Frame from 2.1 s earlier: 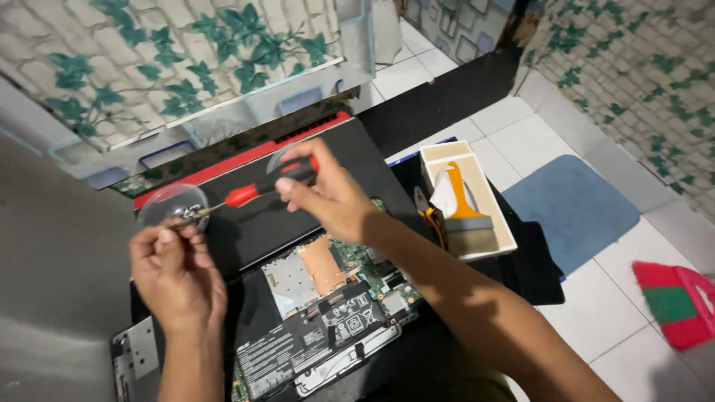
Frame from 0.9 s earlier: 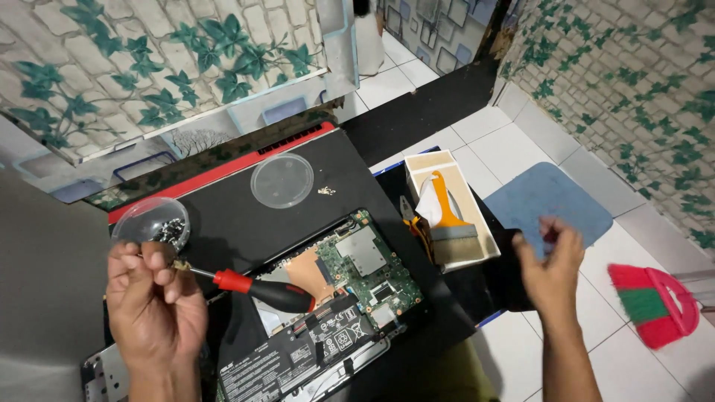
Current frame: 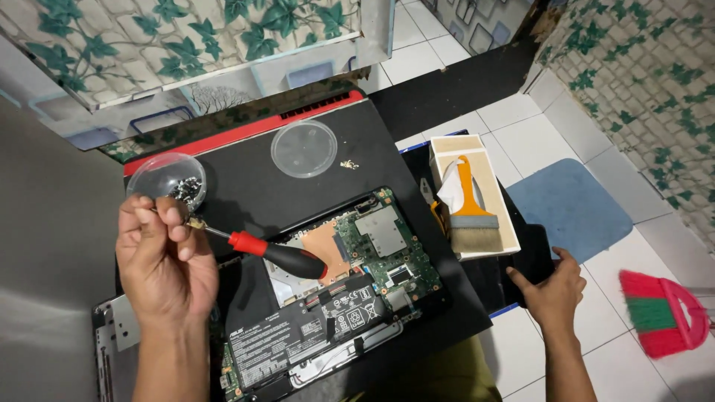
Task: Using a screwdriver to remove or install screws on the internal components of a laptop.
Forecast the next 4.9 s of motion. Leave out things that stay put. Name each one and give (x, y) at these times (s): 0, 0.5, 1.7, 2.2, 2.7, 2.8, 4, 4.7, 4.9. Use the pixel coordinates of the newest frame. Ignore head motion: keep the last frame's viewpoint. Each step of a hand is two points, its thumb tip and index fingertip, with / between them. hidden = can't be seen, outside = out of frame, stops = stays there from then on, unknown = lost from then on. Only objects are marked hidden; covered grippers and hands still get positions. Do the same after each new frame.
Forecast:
red and black screwdriver: (252, 245) (256, 243) (265, 259) (302, 247) (314, 248) (315, 248) (356, 232) stops
left hand: (148, 208)/(145, 207) (155, 207)/(151, 207) (177, 207)/(175, 208) (200, 216)/(204, 211) (216, 221)/(213, 213) (218, 220)/(214, 215) (250, 232)/(250, 222) (248, 235)/(252, 221) (251, 238)/(253, 221)
right hand: (510, 270)/(556, 250) (510, 270)/(536, 244) (285, 319)/(287, 233) (332, 268)/(325, 236) (344, 266)/(336, 238) (346, 264)/(338, 237) (406, 248)/(417, 223) (406, 247)/(417, 222) (407, 242)/(417, 220)

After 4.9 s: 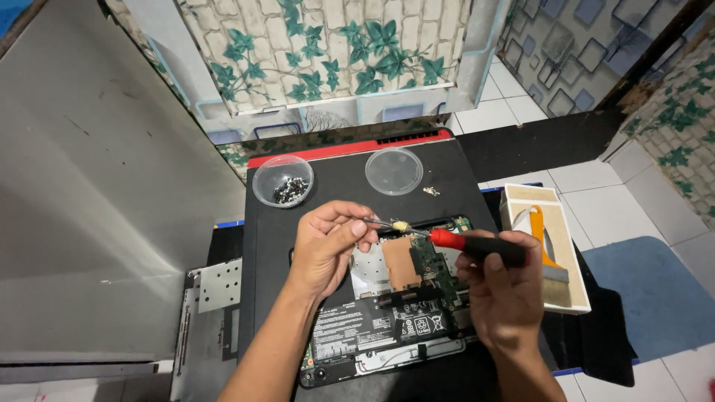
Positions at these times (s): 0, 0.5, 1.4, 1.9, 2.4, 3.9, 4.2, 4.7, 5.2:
red and black screwdriver: (451, 240) (481, 254) (496, 306) (499, 317) (490, 317) (417, 322) (415, 321) (390, 333) (371, 344)
left hand: (365, 226)/(367, 213) (358, 224)/(361, 218) (342, 391)/(293, 347) (346, 377)/(314, 358) (344, 374)/(321, 361) (344, 377)/(343, 351) stops
right hand: (494, 259)/(505, 243) (527, 257)/(536, 240) (538, 286)/(536, 251) (539, 293)/(533, 259) (528, 294)/(525, 259) (442, 314)/(459, 261) (443, 316)/(449, 259) (402, 349)/(392, 305) (372, 368)/(372, 334)

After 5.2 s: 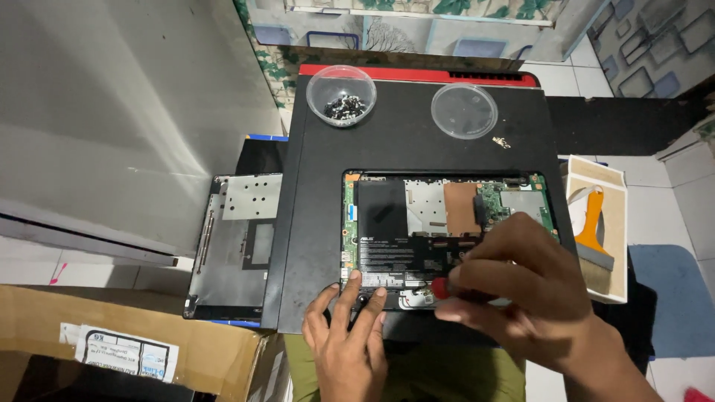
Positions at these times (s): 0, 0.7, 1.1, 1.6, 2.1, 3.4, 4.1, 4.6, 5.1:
red and black screwdriver: (448, 287) (450, 285) (449, 285) (455, 282) (455, 288) (467, 279) (598, 289) (663, 276) (659, 297)
right hand: (442, 312)/(455, 277) (474, 315)/(445, 272) (460, 303)/(446, 270) (472, 297)/(441, 243) (477, 290)/(444, 245) (437, 294)/(453, 265) outside (677, 335)/(649, 275) (640, 321)/(634, 307)

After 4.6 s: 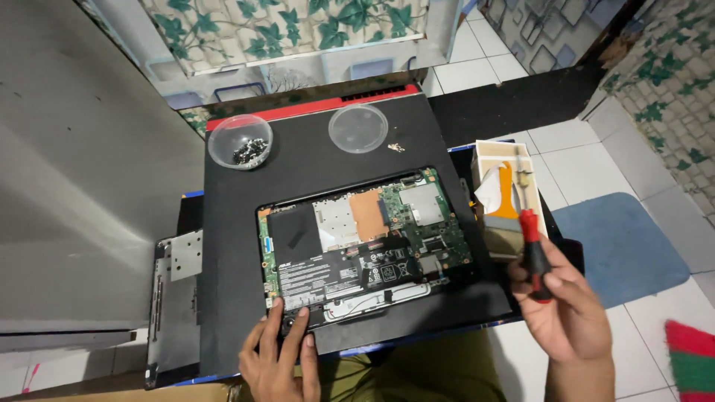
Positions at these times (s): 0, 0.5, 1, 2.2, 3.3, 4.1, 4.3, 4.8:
red and black screwdriver: (531, 231) (541, 249) (510, 263) (500, 265) (497, 265) (492, 269) stops
left hand: (306, 335)/(305, 311) (304, 333)/(304, 311) (318, 335)/(302, 317) (420, 280)/(420, 282) (418, 279)/(417, 250) (406, 283)/(412, 257) (411, 283)/(412, 258) (413, 282)/(415, 260)
right hand: (548, 279)/(525, 233) (531, 275)/(527, 263) (498, 275)/(500, 262) (493, 279)/(501, 271) (490, 283)/(503, 272) (485, 287)/(500, 275) stops

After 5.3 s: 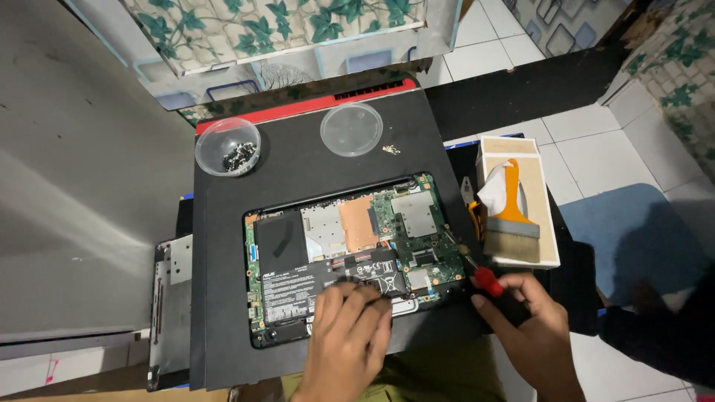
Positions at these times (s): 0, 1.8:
red and black screwdriver: (487, 281) (495, 248)
left hand: (388, 313)/(387, 306) (230, 279)/(233, 278)
right hand: (479, 302)/(489, 294) (481, 260)/(487, 262)

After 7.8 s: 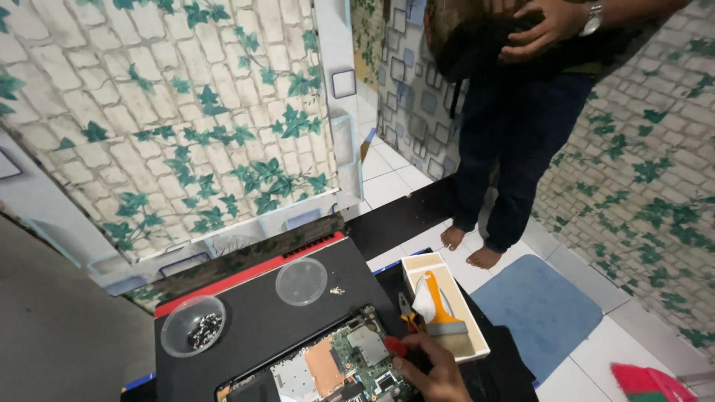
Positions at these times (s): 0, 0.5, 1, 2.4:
red and black screwdriver: (397, 347) (397, 348) (401, 362) outside
right hand: (395, 356)/(400, 349) (396, 361)/(399, 352) (401, 374)/(407, 362) outside/(432, 400)

